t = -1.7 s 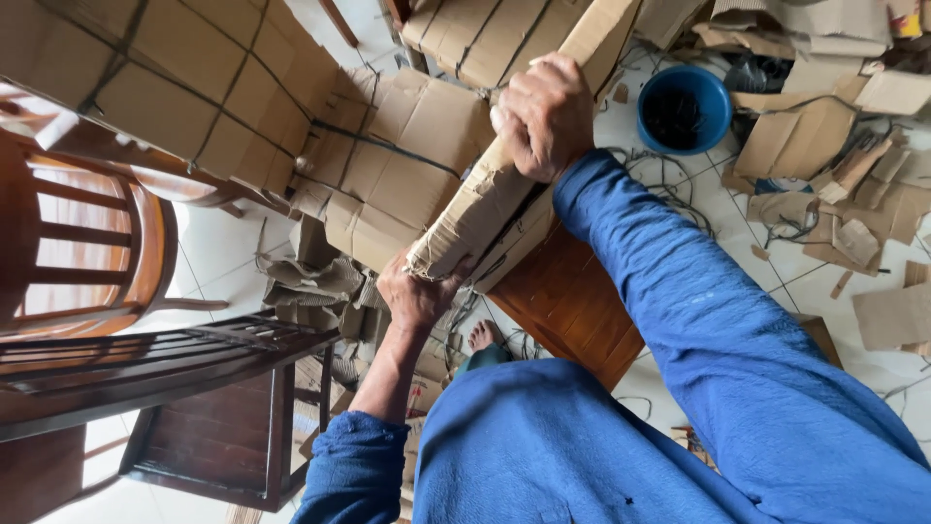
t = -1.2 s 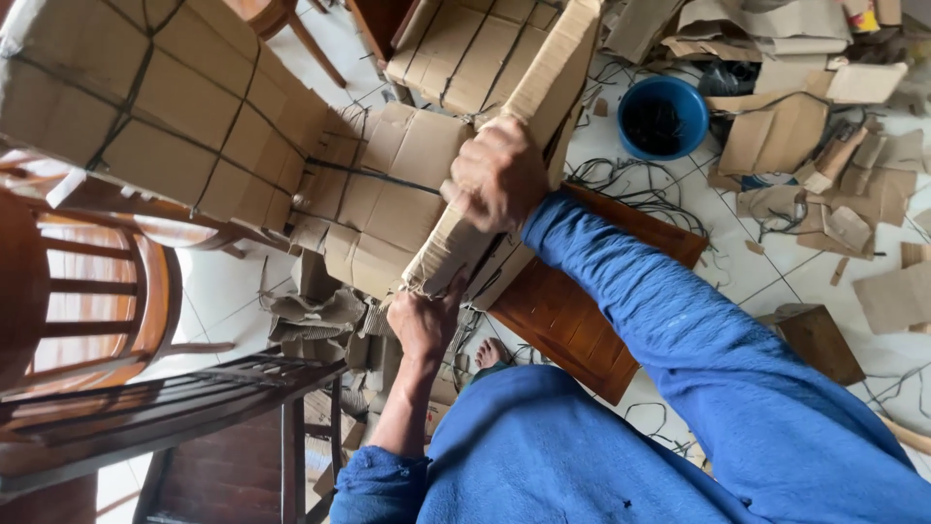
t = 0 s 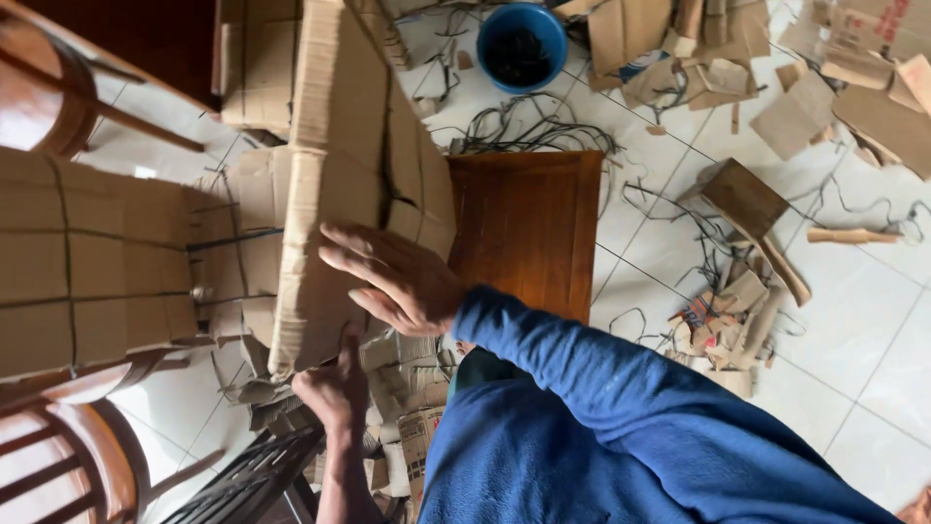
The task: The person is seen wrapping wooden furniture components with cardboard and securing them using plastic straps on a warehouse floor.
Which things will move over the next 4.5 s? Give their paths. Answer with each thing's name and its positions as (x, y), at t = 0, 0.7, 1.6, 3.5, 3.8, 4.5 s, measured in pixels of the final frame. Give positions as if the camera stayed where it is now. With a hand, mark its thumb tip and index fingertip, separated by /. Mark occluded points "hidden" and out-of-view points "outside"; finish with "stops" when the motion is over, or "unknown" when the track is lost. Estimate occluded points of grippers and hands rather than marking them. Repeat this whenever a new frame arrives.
left hand: (350, 328)/(342, 349) (316, 328)/(285, 338) (337, 325)/(313, 338) unknown
right hand: (356, 291)/(331, 256) (671, 436)/(669, 442) (706, 434)/(698, 433) (707, 333)/(701, 332) (714, 295)/(708, 294) (675, 271)/(671, 270)

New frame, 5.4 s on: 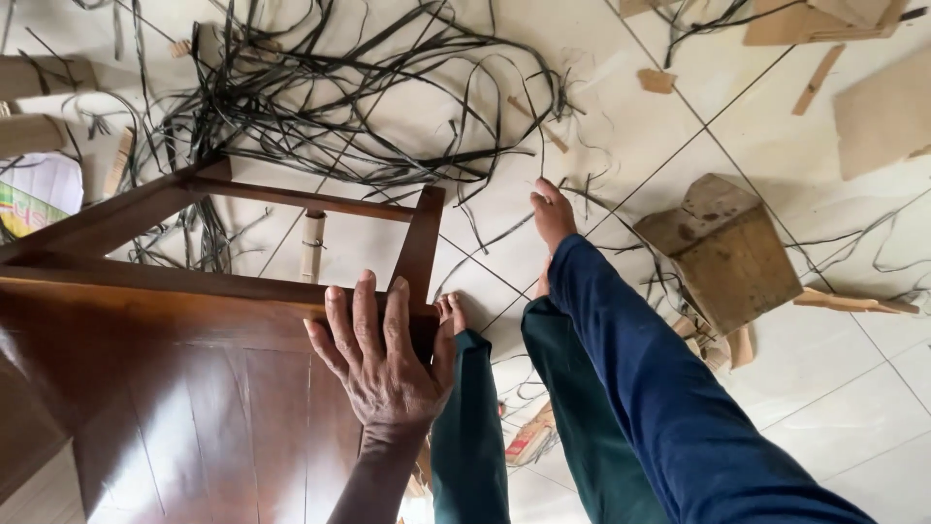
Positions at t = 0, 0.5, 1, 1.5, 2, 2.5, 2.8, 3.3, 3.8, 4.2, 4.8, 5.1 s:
black plastic strap: (509, 231) (595, 255) outside outside outside outside outside outside outside outside outside outside
left hand: (447, 321)/(398, 282) (452, 311)/(401, 276) (570, 514)/(595, 495) outside unknown
right hand: (534, 195)/(539, 180) (652, 313)/(652, 293) outside outside outside outside unknown

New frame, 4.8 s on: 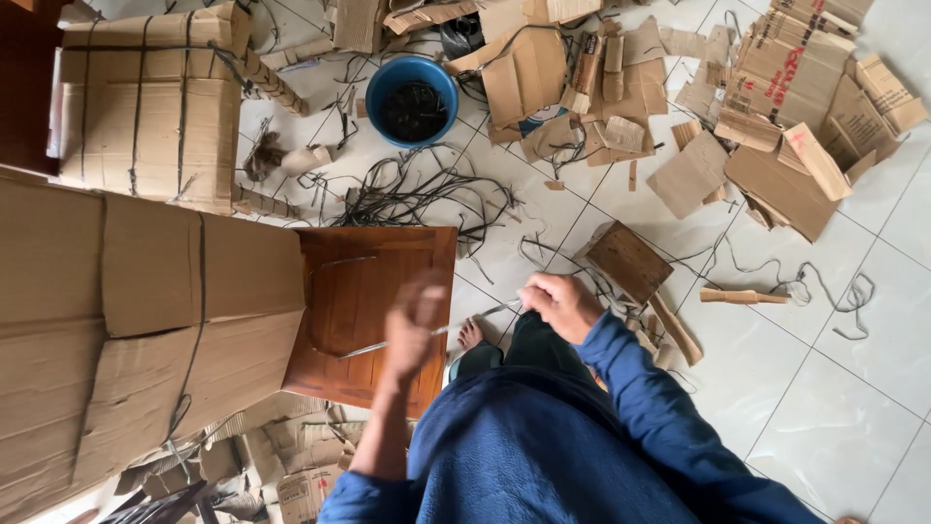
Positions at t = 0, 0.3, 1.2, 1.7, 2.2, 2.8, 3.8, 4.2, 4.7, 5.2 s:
black plastic strap: (451, 326) (422, 330) (450, 293) (429, 338) (426, 339) (382, 358) (425, 399) (340, 418) (252, 468) (203, 484)
left hand: (432, 294)/(432, 278) (509, 295)/(507, 300) (452, 296)/(451, 282) (514, 293)/(511, 294) (511, 283)/(505, 295) (452, 331)/(452, 338) (439, 414)/(448, 425) (361, 449)/(383, 458) (244, 498)/(265, 507) (193, 514)/(217, 522)
right hand: (523, 290)/(528, 302) (522, 282)/(525, 297) (530, 283)/(524, 299) (524, 284)/(522, 300) (538, 270)/(535, 282) (504, 277)/(502, 288) (509, 309)/(527, 345) (375, 439)/(360, 424) (238, 515)/(235, 517) (201, 464)/(216, 446)

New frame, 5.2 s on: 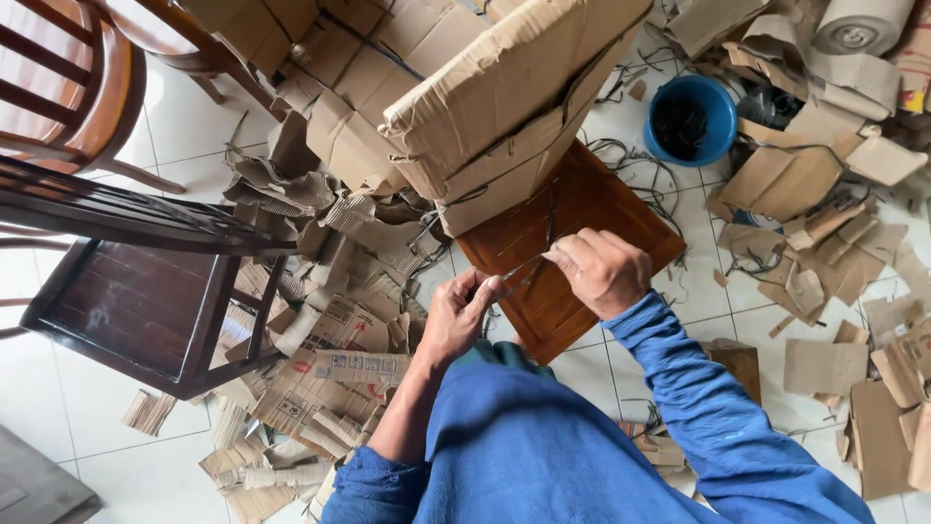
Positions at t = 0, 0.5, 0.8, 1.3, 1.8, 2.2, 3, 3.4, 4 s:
black plastic strap: (524, 266) (488, 191) (451, 133) (417, 132) (424, 75) (440, 76) (548, 21) (561, 21) (551, 57)
left hand: (498, 280)/(497, 300) (434, 219)/(425, 216) (435, 184)/(386, 114) (431, 180)/(414, 125) (391, 148)/(412, 134) (456, 174)/(416, 143) (458, 193)/(415, 157) (456, 187)/(418, 167) (456, 178)/(423, 170)
right hand: (547, 252)/(558, 249) (534, 160)/(552, 162) (487, 83)/(509, 90) (429, 75)/(459, 82) outside/(482, 2) outside outside outside outside

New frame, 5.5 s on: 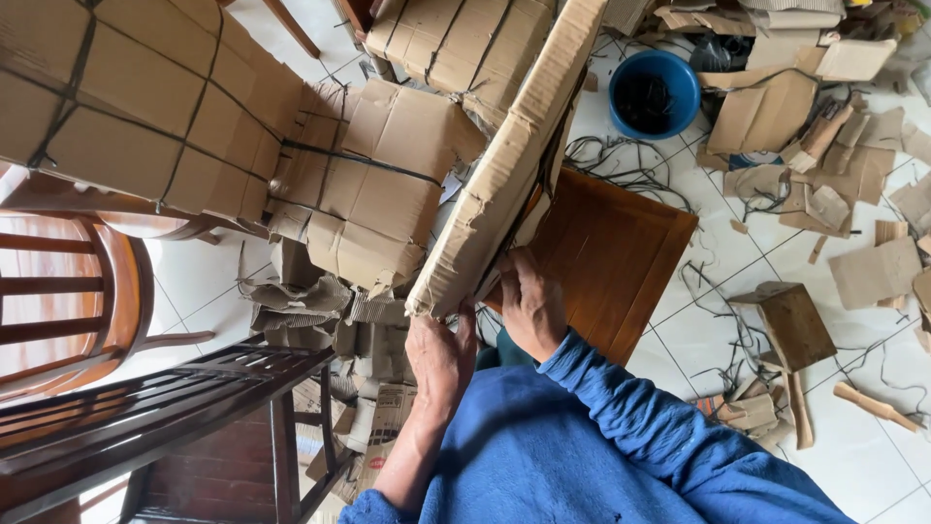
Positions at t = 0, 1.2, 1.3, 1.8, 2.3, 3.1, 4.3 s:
black plastic strap: (509, 245) (474, 332) (474, 334) (470, 328) stops
left hand: (465, 296)/(448, 305) (471, 323)/(480, 339) (473, 323)/(481, 337) (463, 315)/(475, 328) (453, 317)/(455, 328) (453, 319)/(455, 336) (456, 324)/(465, 326)
right hand: (505, 269)/(499, 270) (467, 372)/(466, 352) (470, 379)/(468, 354) (491, 341)/(478, 324) (471, 357)/(468, 361) (497, 330)/(491, 338) (491, 335)/(490, 345)

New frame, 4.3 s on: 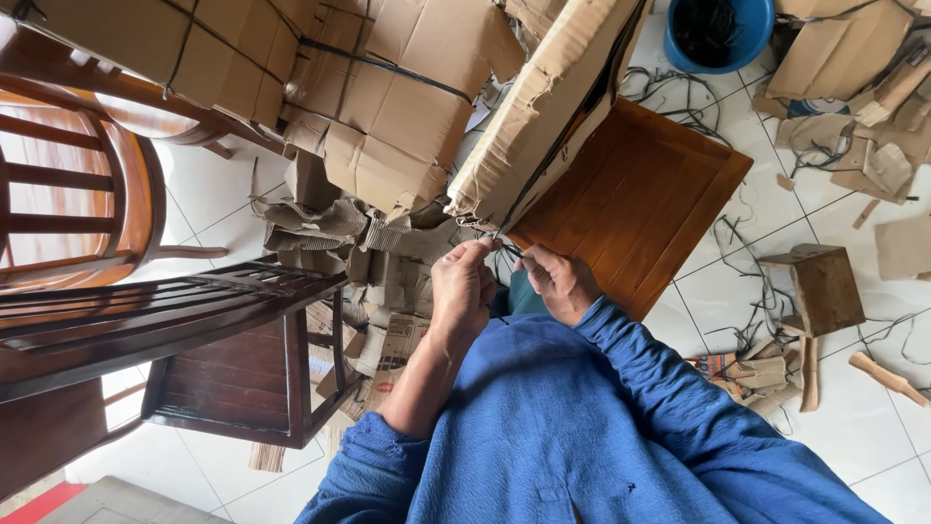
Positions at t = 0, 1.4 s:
right hand: (525, 259)/(522, 270) (504, 296)/(503, 309)

